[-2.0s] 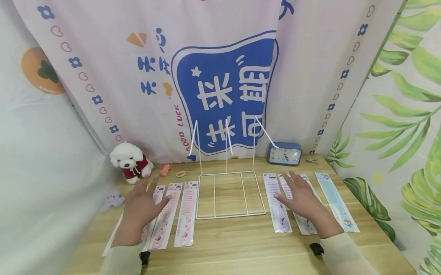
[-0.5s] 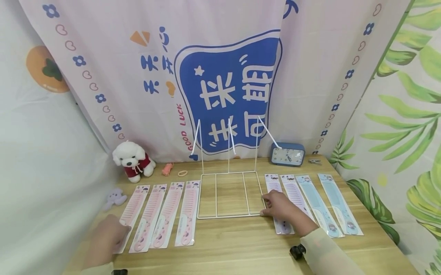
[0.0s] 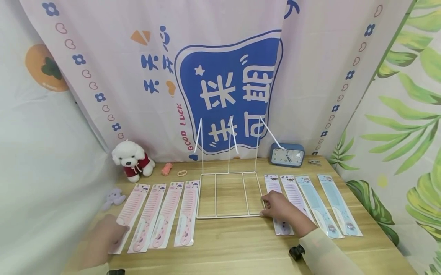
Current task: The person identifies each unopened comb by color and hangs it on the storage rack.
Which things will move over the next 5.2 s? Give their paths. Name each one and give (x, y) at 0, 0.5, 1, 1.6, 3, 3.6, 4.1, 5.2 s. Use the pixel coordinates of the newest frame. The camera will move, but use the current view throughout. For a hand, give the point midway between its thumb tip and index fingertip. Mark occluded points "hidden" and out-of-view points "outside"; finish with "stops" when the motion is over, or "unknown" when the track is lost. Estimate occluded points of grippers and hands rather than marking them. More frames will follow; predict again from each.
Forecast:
pink packaged comb: (127, 213) (124, 209) (141, 186) (173, 183) (190, 163) (199, 151) (199, 147) (200, 145)

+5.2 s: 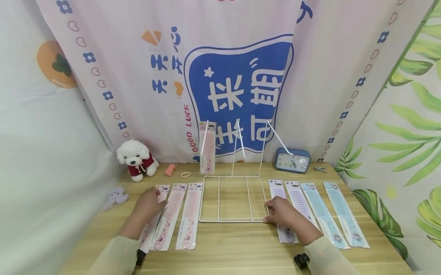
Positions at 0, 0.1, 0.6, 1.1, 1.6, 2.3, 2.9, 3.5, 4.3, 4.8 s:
pink packaged comb: (153, 218) (153, 218) (149, 217) (144, 215) (149, 195) (186, 188) (196, 188) (198, 177) (204, 156) (208, 151)
left hand: (157, 197) (150, 203) (136, 211) (132, 207) (139, 192) (175, 189) (184, 188) (185, 179) (192, 158) (195, 159)

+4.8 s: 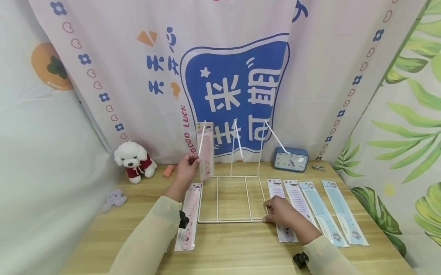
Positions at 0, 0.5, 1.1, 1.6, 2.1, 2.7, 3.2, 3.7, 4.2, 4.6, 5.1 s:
pink packaged comb: (164, 228) (164, 228) (164, 228) (164, 219) (162, 218) (164, 196) (178, 194) (194, 189) (197, 186) (199, 171) (202, 160)
left hand: (193, 159) (192, 162) (164, 200) (156, 213) (153, 211) (155, 197) (172, 194) (186, 191) (188, 189) (186, 177) (190, 166)

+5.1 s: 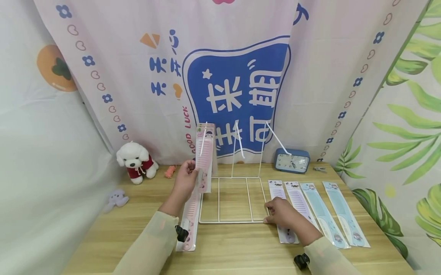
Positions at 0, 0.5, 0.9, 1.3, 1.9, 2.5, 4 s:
pink packaged comb: (191, 218) (191, 218) (191, 218) (191, 218) (187, 218) (176, 219) (186, 192)
left hand: (191, 167) (193, 166) (192, 167) (186, 188) (180, 206) (167, 212) (177, 191)

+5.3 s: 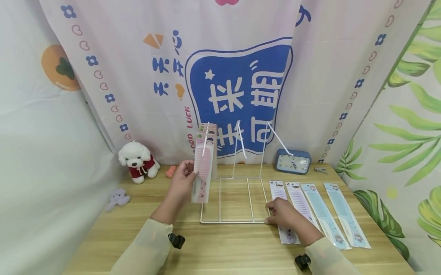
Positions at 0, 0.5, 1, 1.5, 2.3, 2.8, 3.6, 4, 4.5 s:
pink packaged comb: (202, 169) (205, 161) (209, 156) stops
left hand: (191, 168) (194, 163) (196, 164) (192, 180) (199, 211) stops
right hand: (259, 213) (258, 213) (258, 214) (258, 215) (259, 214) (260, 217) (265, 211) (313, 201) (340, 215)

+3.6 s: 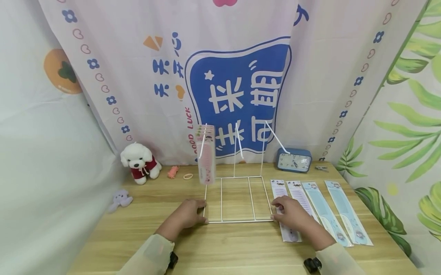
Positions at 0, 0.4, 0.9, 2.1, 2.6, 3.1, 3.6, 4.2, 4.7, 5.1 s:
blue packaged comb: (348, 212) (348, 212) (343, 208) hidden (333, 176) (288, 178) (245, 186) (243, 187) (239, 167) (237, 157)
right hand: (266, 210) (314, 200) (342, 213) unknown

